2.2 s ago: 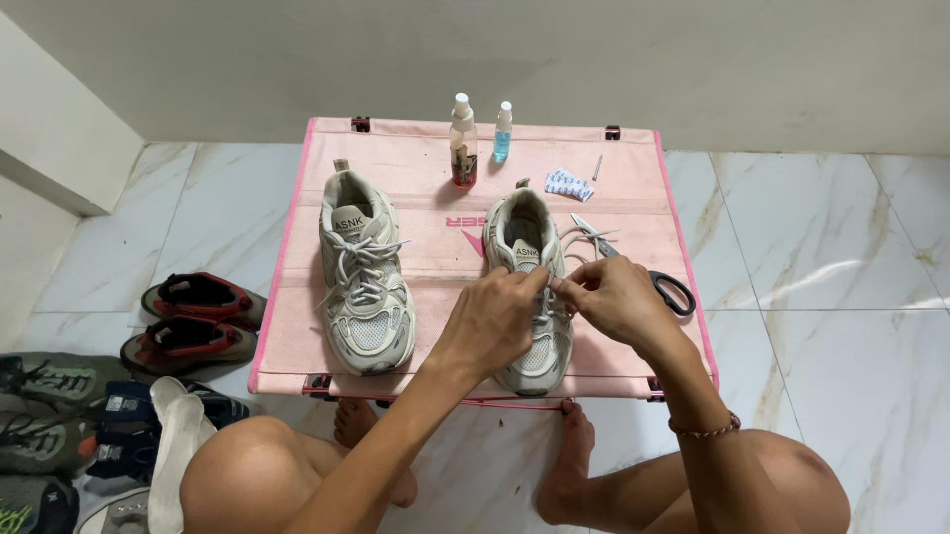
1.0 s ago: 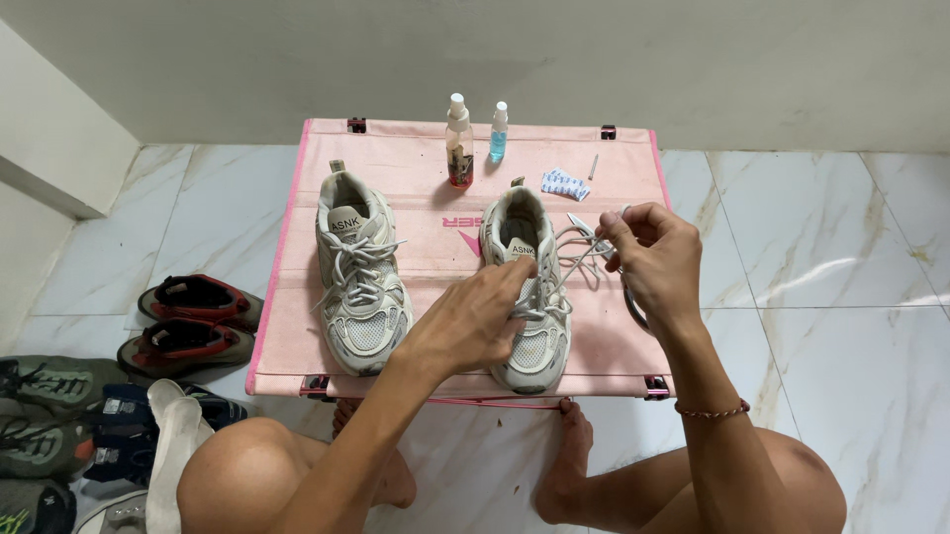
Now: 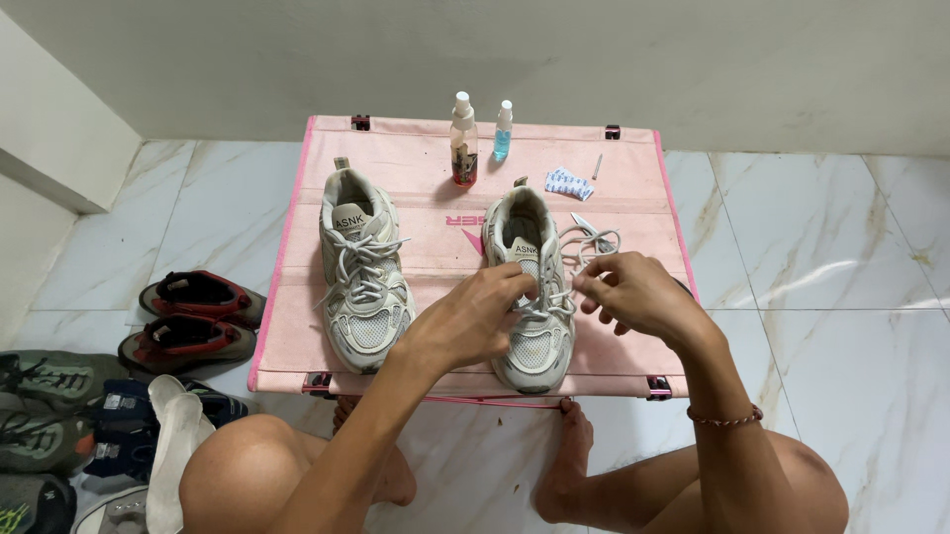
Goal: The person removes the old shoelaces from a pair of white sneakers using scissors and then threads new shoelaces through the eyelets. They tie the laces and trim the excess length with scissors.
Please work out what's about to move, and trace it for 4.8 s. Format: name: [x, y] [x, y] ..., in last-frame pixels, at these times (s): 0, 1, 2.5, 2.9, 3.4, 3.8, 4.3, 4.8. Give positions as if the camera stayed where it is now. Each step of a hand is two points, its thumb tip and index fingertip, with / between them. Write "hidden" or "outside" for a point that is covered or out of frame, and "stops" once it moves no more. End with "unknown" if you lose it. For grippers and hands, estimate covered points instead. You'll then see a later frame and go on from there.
white shoelace: [558, 285] [533, 303] [528, 299] [524, 300] [525, 295] [528, 295] [516, 304] [518, 306]
left hand: [517, 319]/[534, 301] [539, 295]/[561, 224] [516, 277]/[524, 276] [511, 266]/[521, 252] [524, 283]/[497, 305] [516, 285]/[499, 293] [501, 281]/[499, 296] [504, 296]/[503, 300]
right hand: [577, 286]/[578, 293] [545, 285]/[546, 268] [535, 277]/[526, 276] [524, 261]/[518, 252] [532, 275]/[522, 273] [537, 283]/[528, 276] [532, 308]/[516, 306] [535, 308]/[514, 302]

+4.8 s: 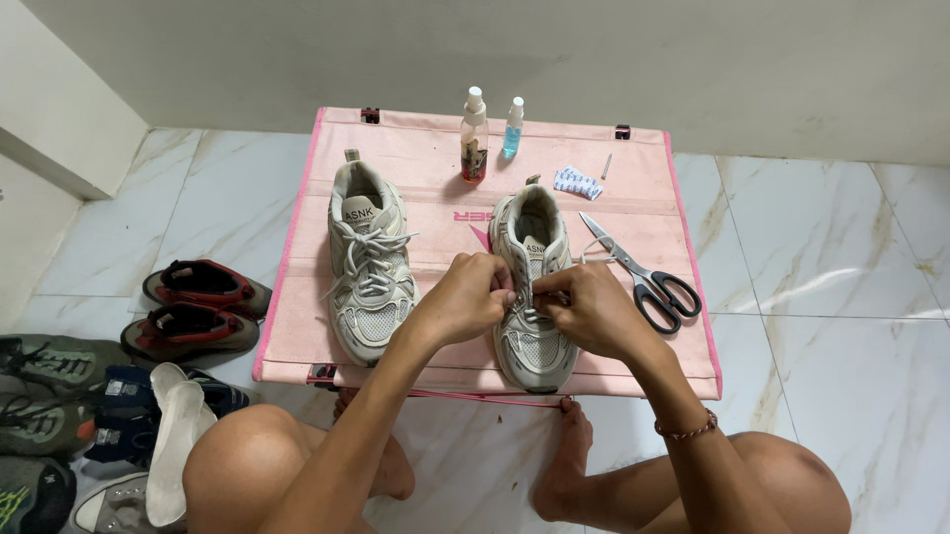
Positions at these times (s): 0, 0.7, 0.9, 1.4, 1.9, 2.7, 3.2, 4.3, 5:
left hand: [513, 292]/[511, 296] [513, 295]/[506, 310] [506, 291]/[501, 309] [416, 201]/[416, 214] [508, 294]/[501, 297] [510, 298]/[505, 298] [470, 261]/[463, 261] [503, 292]/[498, 306] [488, 286]/[483, 289]
right hand: [543, 305]/[522, 299] [542, 310]/[522, 307] [543, 306]/[524, 303] [530, 285]/[540, 316] [530, 283]/[536, 311] [544, 270]/[534, 282] [545, 306]/[527, 272] [545, 300]/[536, 288] [543, 309]/[536, 288]

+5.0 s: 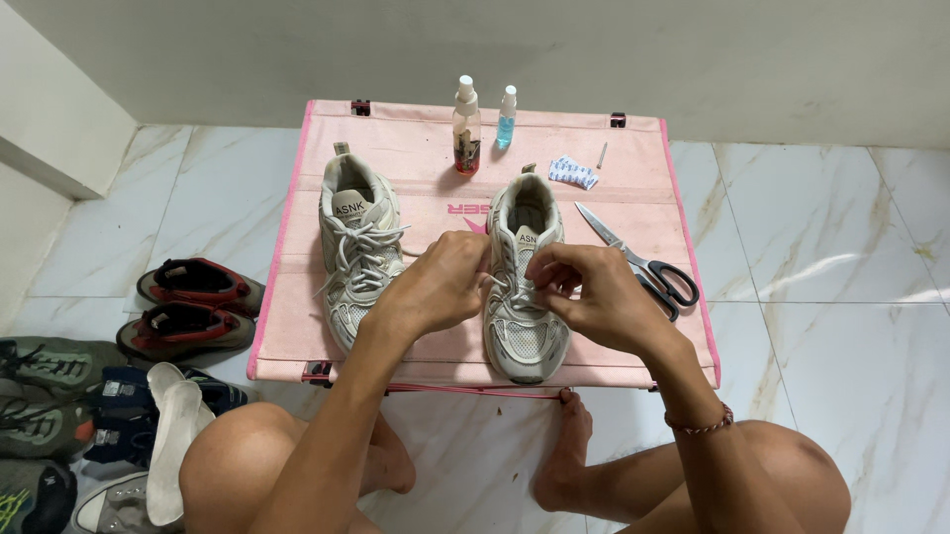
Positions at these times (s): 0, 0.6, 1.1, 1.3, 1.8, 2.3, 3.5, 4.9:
white shoelace: [514, 292] [511, 293] [525, 298] [527, 297] [526, 295] [522, 281] [528, 297] [536, 288]
left hand: [482, 279]/[478, 282] [473, 274]/[464, 273] [505, 288]/[496, 292] [494, 292]/[490, 300] [480, 281]/[473, 291] [538, 272]/[509, 278] [491, 222]/[504, 213] [528, 278]/[535, 274]
right hand: [538, 301]/[531, 280] [540, 294]/[520, 284] [552, 298]/[555, 291] [559, 293]/[562, 292] [574, 293]/[578, 295] [507, 314]/[500, 276] [547, 370]/[549, 377] [554, 283]/[557, 276]

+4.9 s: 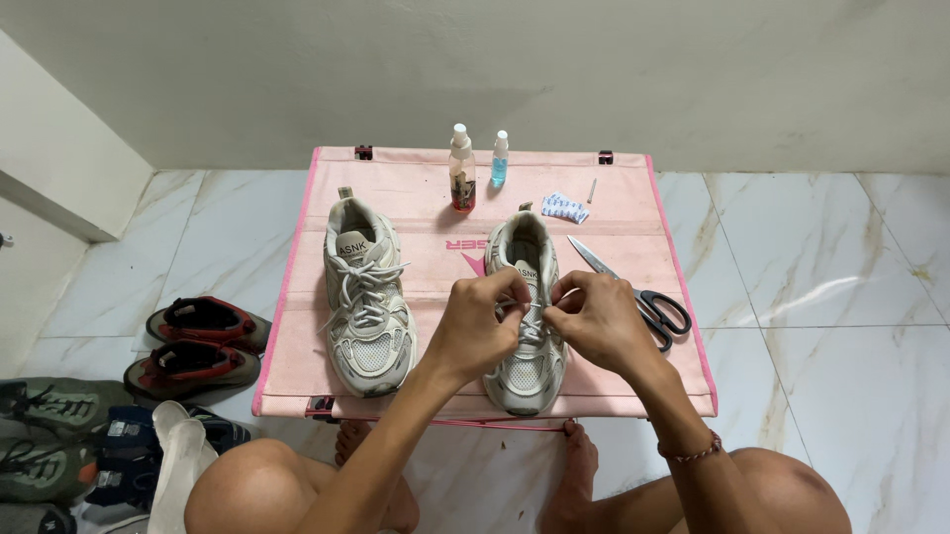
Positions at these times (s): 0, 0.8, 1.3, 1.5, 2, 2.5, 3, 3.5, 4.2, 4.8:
white shoelace: [531, 319] [540, 323] [543, 323] [543, 324] [549, 322] [549, 319] [570, 307] [546, 314] [552, 312] [542, 318]
left hand: [523, 310]/[529, 306] [530, 318]/[531, 317] [538, 317]/[532, 318] [535, 317]/[531, 316] [535, 321]/[539, 306] [528, 318]/[541, 302] [519, 318]/[538, 299] [518, 318]/[536, 296] [511, 318]/[534, 295] [491, 351]/[537, 286]
right hand: [549, 314]/[551, 307] [550, 321]/[548, 310] [545, 319]/[544, 310] [546, 314]/[544, 306] [563, 303]/[561, 303] [566, 316]/[561, 289] [637, 263]/[636, 253] [569, 315]/[558, 310] [575, 297]/[570, 288] [560, 346]/[566, 338]

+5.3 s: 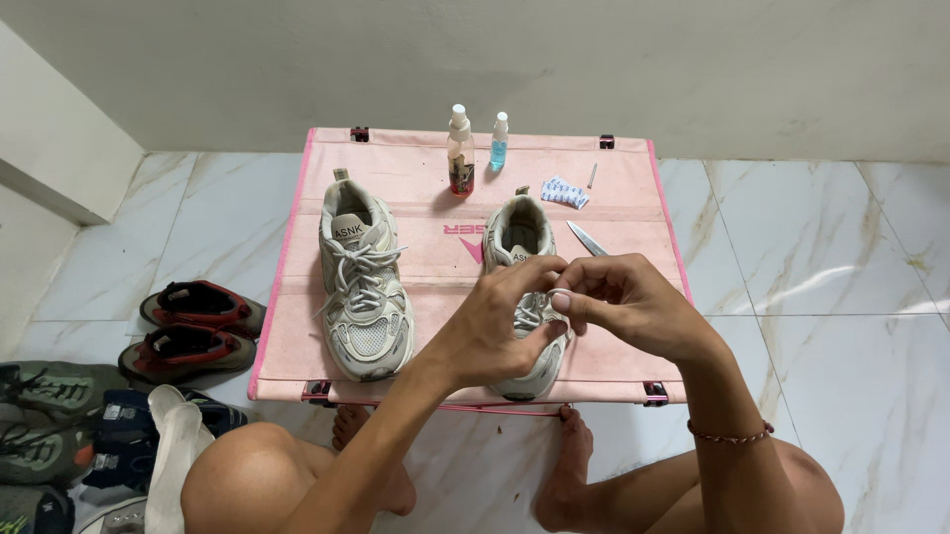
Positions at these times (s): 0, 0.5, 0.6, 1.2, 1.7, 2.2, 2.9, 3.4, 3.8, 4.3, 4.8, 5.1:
white shoelace: [537, 309] [540, 283] [537, 283] [543, 290] [534, 307] [531, 314] [521, 311] [513, 311] [510, 307] [508, 299] [509, 299] [500, 294]
left hand: [559, 327]/[581, 275] [509, 271]/[519, 233] [486, 256]/[490, 222] [494, 314]/[507, 318] [490, 270]/[492, 265] [524, 294]/[493, 294] [493, 296]/[493, 299] [498, 297]/[497, 298] [498, 289]/[494, 297] [404, 246]/[407, 232] [470, 276]/[468, 281] [406, 240]/[404, 233]
right hand: [556, 305]/[555, 310] [628, 230]/[609, 245] [623, 228]/[605, 248] [641, 272]/[626, 174] [573, 240]/[572, 265] [519, 264]/[504, 272] [523, 273]/[511, 276] [521, 301]/[513, 295] [516, 294]/[507, 295] [527, 277]/[525, 305] [528, 274]/[534, 313] [526, 266]/[528, 314]

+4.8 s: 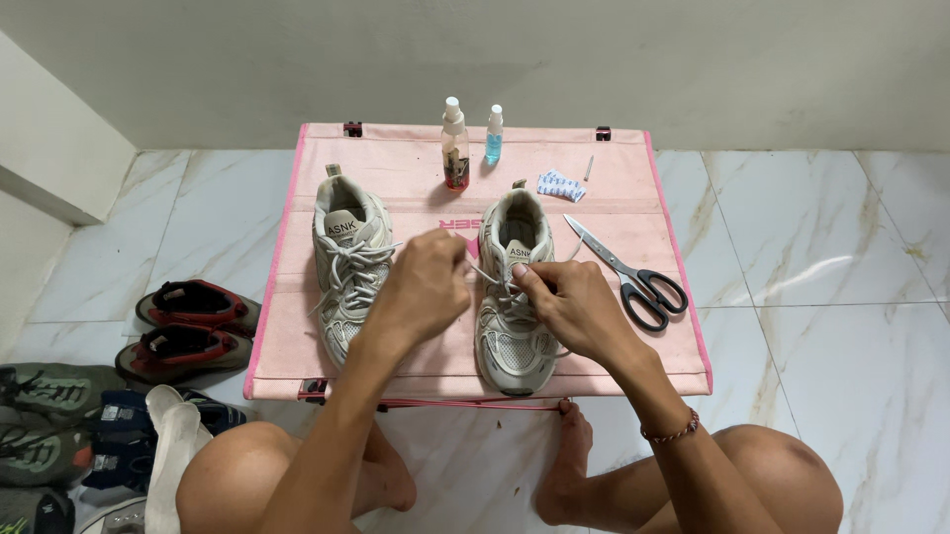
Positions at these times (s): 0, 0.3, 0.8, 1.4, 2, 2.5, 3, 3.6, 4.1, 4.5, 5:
white shoelace: [505, 294] [495, 289] [510, 299] [501, 291] [514, 298] [517, 299] [517, 303] [516, 287] [521, 299] stops
left hand: [465, 271]/[463, 276] [399, 235]/[397, 229] [472, 280]/[480, 283] [413, 201]/[397, 222] [500, 276]/[496, 284] [492, 271]/[486, 268] [516, 292]/[524, 270] [436, 249]/[439, 223] [481, 266]/[498, 221] [522, 279]/[534, 279] [527, 266]/[529, 266]
right hand: [524, 269]/[530, 307] [520, 260]/[524, 309] [525, 259]/[512, 262] [538, 267]/[529, 257] [539, 275]/[540, 279] [546, 268]/[554, 264] [514, 283]/[519, 209] [609, 216]/[596, 245] [562, 237]/[564, 267] [534, 267]/[522, 275] [546, 242]/[540, 263]

